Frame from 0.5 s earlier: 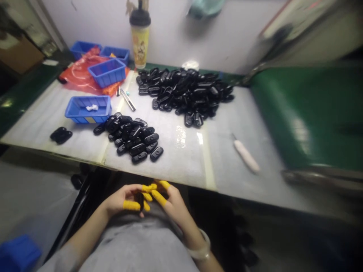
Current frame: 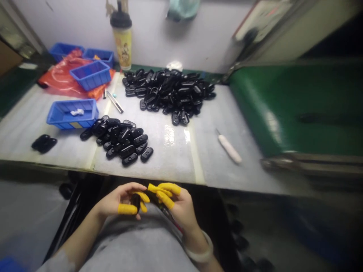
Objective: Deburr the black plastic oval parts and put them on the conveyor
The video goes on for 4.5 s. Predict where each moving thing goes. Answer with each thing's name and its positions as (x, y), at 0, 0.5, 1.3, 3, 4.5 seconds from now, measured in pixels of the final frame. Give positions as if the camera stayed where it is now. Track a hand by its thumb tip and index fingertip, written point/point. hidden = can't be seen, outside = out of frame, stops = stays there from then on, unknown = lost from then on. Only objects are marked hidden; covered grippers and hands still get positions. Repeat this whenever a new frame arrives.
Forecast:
black plastic oval part: (136, 202) (145, 198) (161, 178) (51, 211) (55, 210)
yellow rubber finger cot: (155, 189) (178, 153) (178, 153) hidden (151, 185)
left hand: (136, 213)/(145, 189) (143, 196)/(149, 173) (157, 184)/(146, 164) (63, 208)/(54, 201) (150, 202)/(152, 185)
right hand: (157, 191)/(157, 188) (181, 167)/(192, 155) (156, 193)/(155, 188) (166, 164)/(174, 153) (158, 188)/(156, 184)

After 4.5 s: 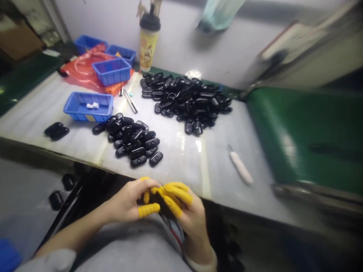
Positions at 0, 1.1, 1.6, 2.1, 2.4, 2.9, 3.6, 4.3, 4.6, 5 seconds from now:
yellow rubber finger cot: (161, 191) (167, 221) (166, 216) (162, 174) (164, 175) (169, 179) (164, 182) (159, 179) (163, 183) (164, 183)
left hand: (157, 209)/(160, 190) (159, 210)/(162, 213) (160, 223)/(160, 222) (146, 209)/(162, 180) (162, 232)/(168, 184) (167, 221)/(168, 188) (165, 221)/(161, 192) (169, 236)/(155, 192) (169, 232)/(152, 199) (160, 251)/(168, 194)
right hand: (165, 195)/(165, 191) (163, 207)/(158, 202) (160, 209)/(157, 207) (173, 193)/(173, 191) (164, 196)/(161, 189) (167, 197)/(159, 200) (162, 199)/(158, 200) (162, 193)/(158, 196) (159, 197)/(157, 203) (160, 201)/(157, 200)

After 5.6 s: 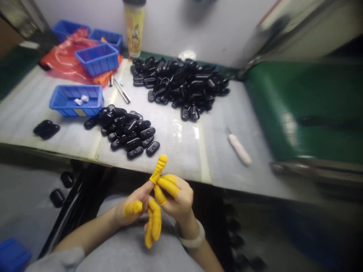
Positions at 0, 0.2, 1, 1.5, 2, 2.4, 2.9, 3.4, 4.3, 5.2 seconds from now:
yellow rubber finger cot: (159, 168) (155, 170) (154, 170) (157, 177) (154, 173) (154, 170) (156, 176) (152, 171) (156, 175) (160, 178)
left hand: (136, 202)/(164, 175) (139, 209)/(167, 182) (171, 224)/(159, 187) (163, 228)/(166, 189) (152, 220)/(163, 173) (142, 206)/(162, 171) (147, 225)/(164, 176) (173, 221)/(170, 184) (152, 198)/(172, 192) (149, 203)/(167, 169)
right hand: (154, 185)/(153, 187) (152, 193)/(151, 196) (159, 184)/(157, 192) (157, 192)/(154, 198) (151, 192)/(147, 188) (152, 187)/(152, 192) (152, 196)/(157, 204) (159, 190)/(154, 186) (154, 197)/(154, 203) (165, 179)/(163, 187)

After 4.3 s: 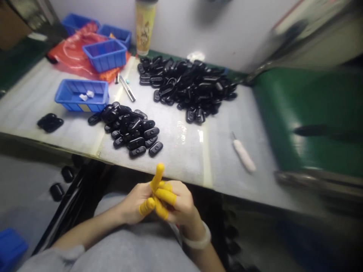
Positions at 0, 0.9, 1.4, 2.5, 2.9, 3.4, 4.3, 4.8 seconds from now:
yellow rubber finger cot: (158, 176) (162, 179) (156, 178) (153, 184) (153, 207) (159, 181) (153, 177) (152, 180)
left hand: (153, 199)/(173, 193) (150, 204)/(170, 171) (148, 194)/(169, 176) (161, 219)/(156, 212) (152, 216)/(159, 228) (151, 207)/(172, 179) (155, 208)/(166, 178) (167, 223)/(160, 200)
right hand: (155, 198)/(155, 204) (167, 181)/(164, 188) (160, 188)/(160, 196) (159, 205)/(157, 206) (159, 211)/(155, 206) (162, 189)/(159, 195) (158, 193)/(153, 188) (160, 194)/(158, 200)

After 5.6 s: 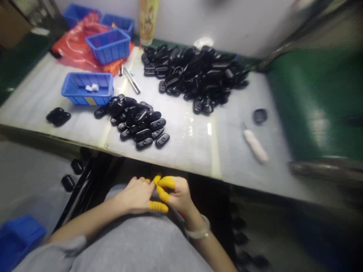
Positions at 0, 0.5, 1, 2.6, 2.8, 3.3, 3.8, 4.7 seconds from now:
yellow rubber finger cot: (157, 180) (155, 184) (156, 184) (154, 168) (153, 168) (155, 172) (157, 178) (154, 182)
left hand: (168, 208)/(155, 189) (163, 203)/(163, 197) (139, 228)/(177, 198) unknown
right hand: (157, 187)/(159, 195) (170, 187)/(166, 185) (164, 194)/(159, 193) (162, 184)/(160, 187) (161, 183)/(158, 186) (157, 193)/(157, 200) (162, 185)/(158, 185) (154, 188)/(157, 192)

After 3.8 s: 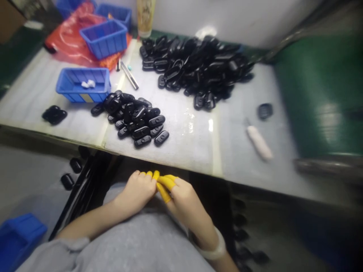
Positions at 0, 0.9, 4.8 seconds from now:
yellow rubber finger cot: (156, 176) (154, 180) (126, 169)
small bunch of black oval parts: (56, 116) (56, 116) (113, 176)
left hand: (153, 185)/(150, 187) (149, 186)/(146, 188) (132, 186)/(130, 175)
right hand: (161, 184)/(157, 184) (154, 186)/(156, 190) (157, 177)/(155, 168)

